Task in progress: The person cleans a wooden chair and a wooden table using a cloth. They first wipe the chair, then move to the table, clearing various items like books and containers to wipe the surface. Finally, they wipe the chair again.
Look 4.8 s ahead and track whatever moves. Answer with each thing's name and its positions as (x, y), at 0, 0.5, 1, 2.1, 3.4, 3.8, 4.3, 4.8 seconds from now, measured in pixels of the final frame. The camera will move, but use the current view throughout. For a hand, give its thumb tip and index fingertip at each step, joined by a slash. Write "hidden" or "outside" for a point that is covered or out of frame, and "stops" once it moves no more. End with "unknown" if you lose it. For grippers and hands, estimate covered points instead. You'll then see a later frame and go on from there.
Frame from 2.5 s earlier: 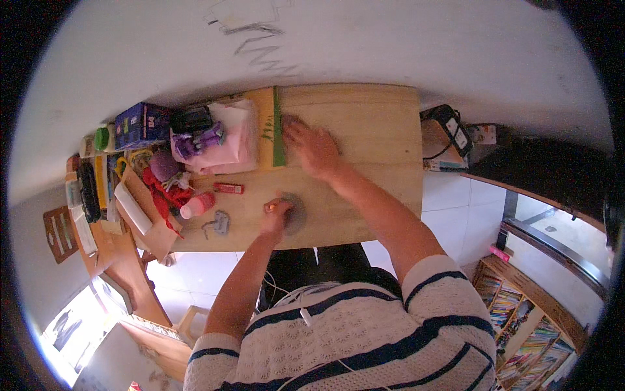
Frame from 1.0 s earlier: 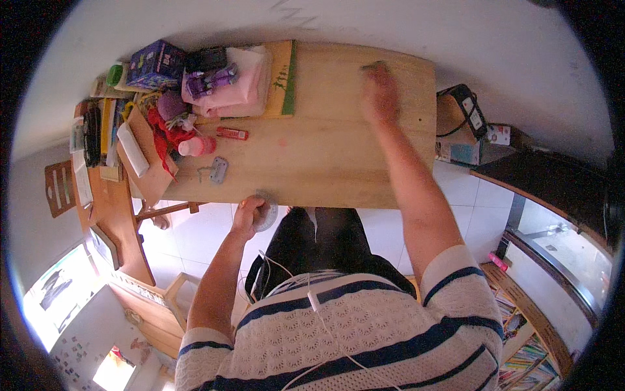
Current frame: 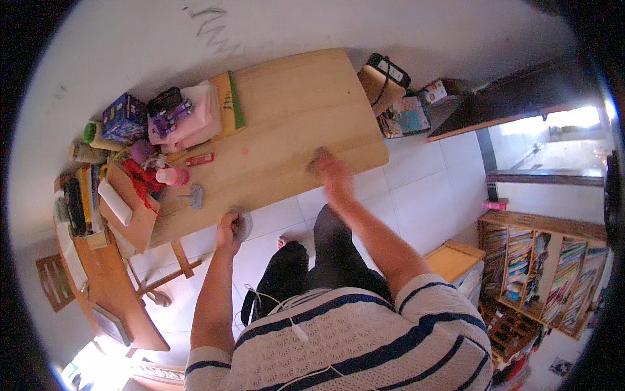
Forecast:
gray-brown cleaning cloth: (318, 160) (329, 63) (335, 151) (309, 142) stops
gray semicircular protractor: (243, 225) (240, 231) (247, 224) (305, 98) hidden (299, 63) stops
small orange cutter: hidden hidden hidden hidden (284, 69) (266, 70) (269, 63) (269, 63)
small black clip: hidden hidden hidden hidden (278, 125) (264, 95) (279, 86) (290, 76)
left hand: (234, 213)/(236, 215) (230, 228)/(232, 230) (234, 221)/(238, 222) (292, 115)/(297, 122) (271, 114)/(279, 114) (258, 89)/(266, 87) (274, 87)/(277, 86) (274, 87)/(275, 89)
right hand: (322, 170)/(318, 163) (338, 71)/(331, 59) (338, 167)/(330, 152) (317, 94)/(316, 96) (285, 69)/(288, 65) (268, 72)/(272, 68) (282, 82)/(280, 79) (294, 76)/(294, 72)

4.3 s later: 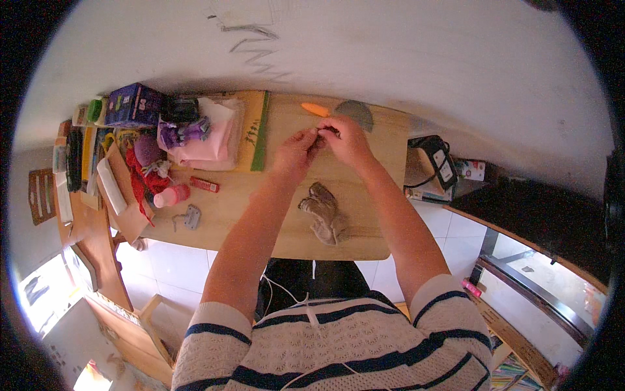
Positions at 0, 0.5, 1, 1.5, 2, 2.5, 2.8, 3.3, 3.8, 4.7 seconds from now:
gray-brown cleaning cloth: (323, 212) (323, 212) (323, 212) (323, 212) (323, 212) (323, 212) (323, 212) (313, 205) (211, 238) (298, 179)
small black clip: (317, 135) (336, 118) hidden hidden hidden (330, 107) (330, 107) (330, 107) hidden hidden
left hand: (312, 131)/(317, 129) (314, 123)/(314, 123) (321, 119)/(322, 119) (316, 128)/(320, 117) (295, 123)/(296, 121) (309, 110)/(307, 107) (304, 109)/(300, 106) (246, 224)/(241, 220) (219, 256)/(234, 238) (190, 216)/(184, 211)
right hand: (323, 131)/(322, 125) (341, 119)/(344, 114) (329, 125)/(330, 115) (328, 127)/(329, 120) (311, 117)/(314, 116) (344, 136)/(346, 132) (358, 159)/(360, 156) (320, 231)/(314, 208) (234, 253)/(215, 245) (297, 201)/(297, 179)

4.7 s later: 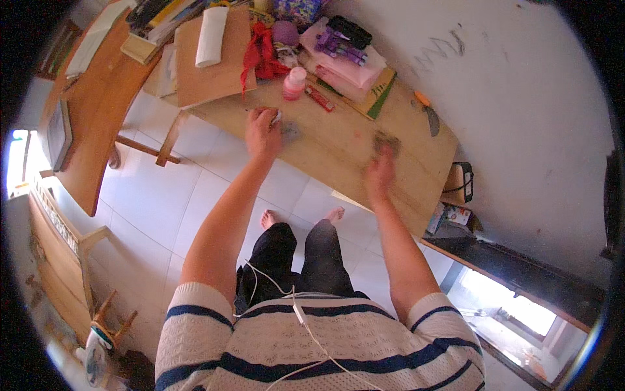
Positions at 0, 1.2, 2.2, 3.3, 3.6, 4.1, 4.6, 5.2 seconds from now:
gray-brown cleaning cloth: (386, 146) (436, 216) (367, 142) (339, 129) (339, 129) (339, 129) (339, 129) (322, 100)
small gray flat plate: (286, 131) (453, 137) stops
small pink bottle: (295, 83) (295, 83) (295, 83) (396, 106) (419, 97) (419, 92) stops
tan folder with white paper on top: (213, 57) (213, 57) (213, 57) (213, 57) (213, 57) (213, 57) (220, 52) (203, 45)
left hand: (280, 119)/(278, 111) (446, 133)/(456, 132) (275, 158)/(276, 149) (183, 146)/(185, 142) (190, 149)/(192, 143) (181, 133)/(181, 127) (199, 89)/(197, 88) (196, 86)/(197, 89)
right hand: (376, 162)/(386, 145) (437, 233)/(443, 219) (366, 167)/(365, 145) (381, 109)/(395, 107) (410, 94)/(423, 98) (411, 108)/(418, 104) (274, 89)/(270, 96) (313, 102)/(317, 95)

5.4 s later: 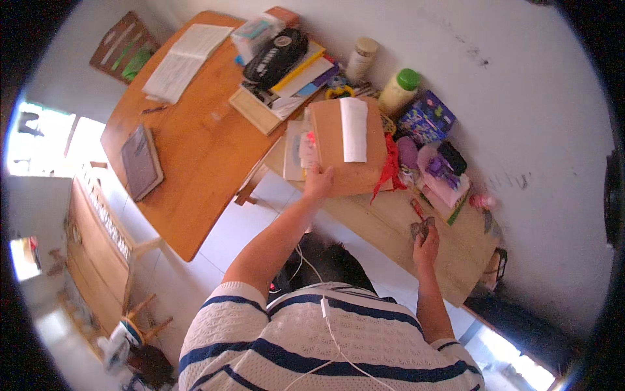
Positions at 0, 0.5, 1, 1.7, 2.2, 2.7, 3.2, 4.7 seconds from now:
gray-brown cleaning cloth: (422, 229) (424, 236) (324, 204) (182, 218) (214, 177) (207, 186) (189, 179) (203, 191)
brown hardcover book: (142, 162) (142, 162) (142, 162) (142, 162) (142, 162) (139, 158) (114, 142) (119, 134)
left hand: (332, 168)/(330, 169) (286, 223)/(286, 219) (241, 276)/(243, 271) (169, 297)/(172, 293) (136, 197)/(140, 193) (143, 173)/(147, 170) (105, 160)/(113, 153) (109, 143)/(119, 143)
right hand: (420, 234)/(431, 223) (420, 246)/(430, 235) (326, 213)/(324, 201) (194, 222)/(192, 213) (221, 182)/(227, 171) (162, 159)/(178, 154) (189, 198)/(194, 188) (202, 208)/(209, 200)

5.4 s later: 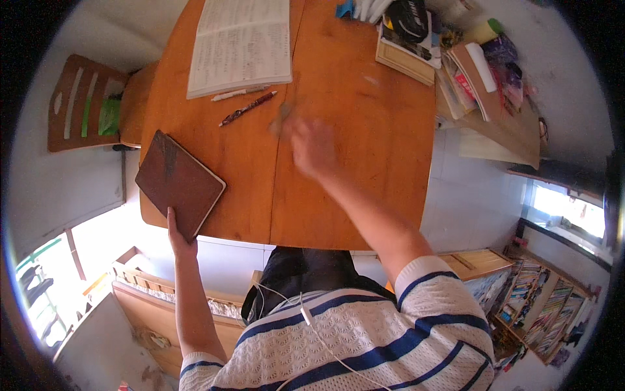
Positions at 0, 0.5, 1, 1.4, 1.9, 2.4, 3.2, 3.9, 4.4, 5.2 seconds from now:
gray-brown cleaning cloth: (283, 122) (413, 161) (332, 117) (411, 159) (329, 213) (322, 216) (238, 203) (219, 181) (223, 177) (202, 189)
brown hardcover book: (180, 185) (180, 183) (176, 186) (171, 186) (394, 129) (387, 125) (395, 122) stops
left hand: (170, 211)/(179, 203) (170, 207)/(178, 198) (168, 212)/(176, 204) (160, 217)/(163, 201) (350, 123)/(340, 106) (360, 98)/(365, 79) (154, 257)/(153, 248) (181, 173)/(183, 160) (199, 181)/(202, 153) (208, 182)/(214, 174)
right hand: (300, 139)/(292, 127) (417, 174)/(419, 159) (350, 123)/(345, 114) (414, 174)/(415, 162) (332, 227)/(332, 215) (324, 238)/(324, 223) (250, 208)/(246, 198) (237, 195)/(233, 180) (241, 195)/(244, 181) (208, 206)/(214, 196)

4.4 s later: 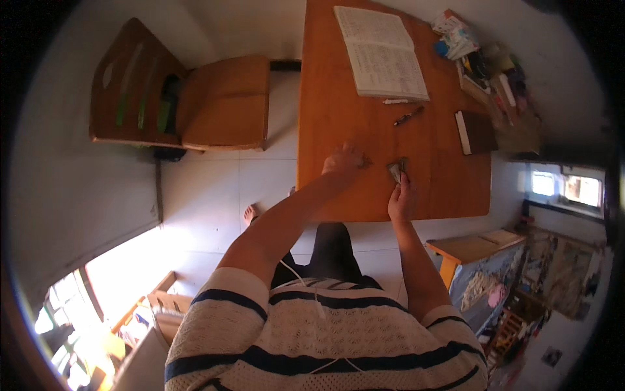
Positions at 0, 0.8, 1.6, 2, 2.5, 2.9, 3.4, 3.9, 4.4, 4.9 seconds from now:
gray-brown cleaning cloth: (396, 170) (383, 179) hidden hidden hidden hidden (391, 185) stops
pink-covered notebook: (381, 53) (381, 53) (381, 53) (381, 53) (387, 56) (381, 87) (380, 95) (476, 119) (475, 136) (477, 135)
pair of pens, dark red and white: (406, 113) (406, 113) (406, 113) (415, 109) (414, 119) (405, 130) (404, 131) (490, 161) (488, 166) (441, 120)
left hand: (355, 176)/(356, 151) (365, 177)/(368, 170) (341, 68)/(340, 69) (334, 31)/(332, 32) (359, 27)/(353, 27) (344, 82)/(352, 80) (363, 74)/(357, 75) (462, 68)/(459, 78) (390, 92)/(390, 94) (430, 116)/(431, 114)
right hand: (399, 186)/(403, 174) (374, 197)/(381, 188) (404, 106)/(413, 123) (403, 110)/(409, 119) (402, 120)/(401, 125) (410, 121)/(404, 124) (392, 121)/(391, 128) (485, 149)/(483, 153) (482, 160)/(477, 165) (439, 132)/(444, 135)

